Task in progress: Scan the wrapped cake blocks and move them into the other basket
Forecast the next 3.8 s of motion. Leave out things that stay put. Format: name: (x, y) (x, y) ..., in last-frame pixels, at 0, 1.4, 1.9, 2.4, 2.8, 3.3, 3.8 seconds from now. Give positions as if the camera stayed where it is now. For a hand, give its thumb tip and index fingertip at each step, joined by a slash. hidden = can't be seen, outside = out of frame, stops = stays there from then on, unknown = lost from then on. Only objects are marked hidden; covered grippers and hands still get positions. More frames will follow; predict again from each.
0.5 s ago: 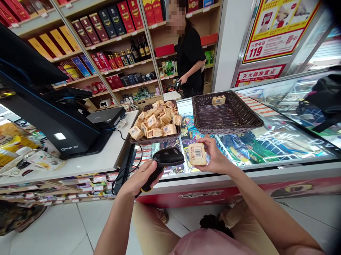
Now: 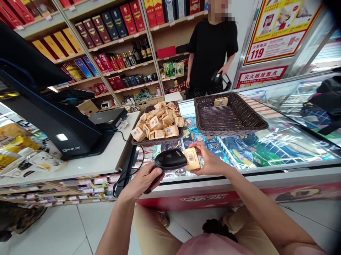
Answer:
black handheld barcode scanner: (166, 164) (129, 150) (145, 144) (148, 142) (156, 142) (167, 149) (175, 154)
wrapped tan cake block: (191, 159) (143, 117) hidden hidden hidden hidden hidden
wrapped tan cake block: (221, 102) (221, 102) (221, 102) (214, 101) (207, 100) (212, 129) (207, 138)
left hand: (164, 166)/(160, 179) (120, 149)/(132, 157) (139, 144)/(147, 154) (142, 141)/(149, 154) (151, 140)/(157, 152) (162, 148)/(169, 156) (170, 155)/(174, 168)
right hand: (191, 173)/(190, 147) (144, 125)/(141, 113) (199, 99)/(199, 94) unknown

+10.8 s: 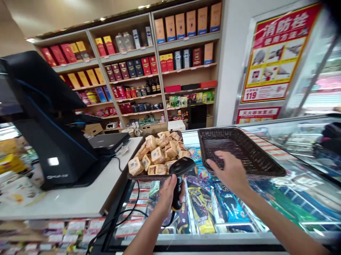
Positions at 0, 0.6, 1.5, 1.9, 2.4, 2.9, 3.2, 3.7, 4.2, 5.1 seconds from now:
black handheld barcode scanner: (180, 174) (179, 173) (173, 169) (179, 172) (187, 160) (186, 165) (184, 164) (149, 154) (161, 155) (165, 155)
wrapped tan cake block: (184, 154) (184, 154) (192, 149) (202, 150) (211, 147) (204, 150) (210, 148) (241, 162) stops
wrapped tan cake block: (170, 166) (170, 166) (170, 166) (170, 166) (170, 166) (170, 166) (170, 166) (170, 166) (174, 167) (192, 151)
left hand: (176, 174)/(184, 181) (176, 172)/(183, 179) (169, 172)/(178, 178) (178, 177)/(182, 182) (186, 164)/(186, 171) (185, 170)/(188, 174) (185, 168)/(185, 176) (153, 156)/(156, 161) (165, 161)/(168, 167) (167, 160)/(170, 163)
right hand: (207, 160)/(212, 153) (213, 163)/(223, 168) (196, 149)/(196, 145) (201, 161)/(207, 150) (212, 154)/(218, 145) (207, 157)/(211, 147) (212, 155)/(219, 146) (211, 155)/(216, 147) (180, 174)/(179, 159) (196, 158)/(198, 146)

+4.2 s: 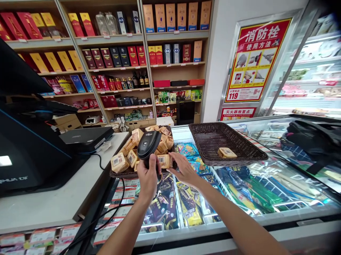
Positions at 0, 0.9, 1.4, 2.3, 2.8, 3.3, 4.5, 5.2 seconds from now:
black handheld barcode scanner: (149, 149) (153, 149) (169, 155) (144, 150) (153, 152) (172, 157) (108, 149) (140, 147)
wrapped tan cake block: (164, 161) (183, 143) (190, 138) (229, 149) stops
wrapped tan cake block: hidden (173, 139) (173, 139) (166, 145) (181, 140) (201, 139) (207, 141) (207, 141)
wrapped tan cake block: (143, 165) (143, 165) (143, 165) (143, 165) (143, 165) (143, 165) (148, 165) (190, 148)
left hand: (153, 154)/(157, 162) (155, 153)/(159, 157) (167, 161)/(170, 163) (148, 153)/(152, 160) (156, 155)/(159, 164) (173, 164)/(174, 173) (112, 152)/(123, 154) (144, 152)/(148, 157)
right hand: (169, 170)/(168, 153) (186, 152)/(189, 139) (192, 147)/(197, 135) (165, 153)/(171, 145) (183, 150)/(185, 136) (200, 148)/(207, 137) (144, 169)/(145, 155) (193, 150)/(194, 144)

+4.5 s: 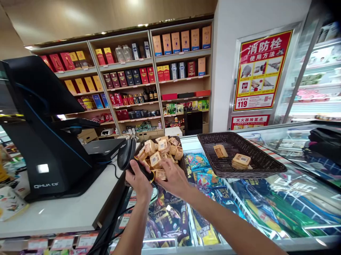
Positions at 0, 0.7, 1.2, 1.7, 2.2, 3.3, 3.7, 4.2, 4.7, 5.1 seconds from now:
black handheld barcode scanner: (128, 157) (154, 157) (173, 160) (181, 165) (185, 167) (140, 159) (171, 160) (182, 168) (185, 169) (182, 167)
wrapped tan cake block: (160, 174) (200, 158) (198, 156) (200, 154) (200, 156) (229, 152) stops
wrapped tan cake block: (156, 159) (156, 159) (156, 159) (156, 159) (156, 159) (161, 169) (202, 155) (209, 152) (209, 155) (208, 153)
left hand: (132, 160)/(139, 163) (158, 161)/(161, 166) (174, 166)/(176, 173) (183, 170)/(184, 181) (186, 173)/(185, 183) (146, 162)/(153, 169) (172, 163)/(173, 173) (182, 172)/(182, 181) (184, 173)/(183, 181) (182, 170)/(183, 179)
right hand: (157, 177)/(158, 164) (203, 160)/(204, 154) (198, 164)/(203, 153) (201, 161)/(207, 150) (201, 162)/(206, 151) (162, 181)/(160, 160) (201, 164)/(205, 148) (211, 160)/(211, 143) (214, 163)/(208, 145) (209, 160)/(208, 143)

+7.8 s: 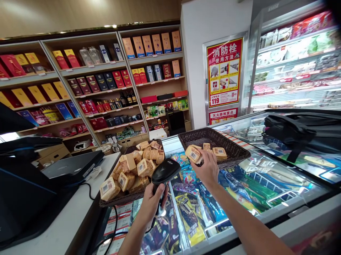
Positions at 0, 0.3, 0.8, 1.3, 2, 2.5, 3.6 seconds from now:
black handheld barcode scanner: (164, 176) (149, 171) (87, 182) (108, 177) (164, 181) (162, 178) (111, 178)
wrapped tan cake block: (194, 154) (201, 159) (190, 164) stops
wrapped tan cake block: hidden hidden (123, 167) (154, 165) (189, 156) (191, 153) (188, 148)
left hand: (163, 183)/(166, 191) (147, 176)/(153, 182) (84, 185)/(104, 181) (109, 180)/(121, 180) (158, 186)/(166, 190) (157, 184)/(164, 188) (112, 181)/(125, 184)
right hand: (193, 159)/(197, 150) (197, 156)/(207, 147) (135, 172)/(123, 157) (161, 169)/(156, 152) (200, 155)/(189, 144) (201, 153)/(194, 141) (144, 182)/(141, 162)

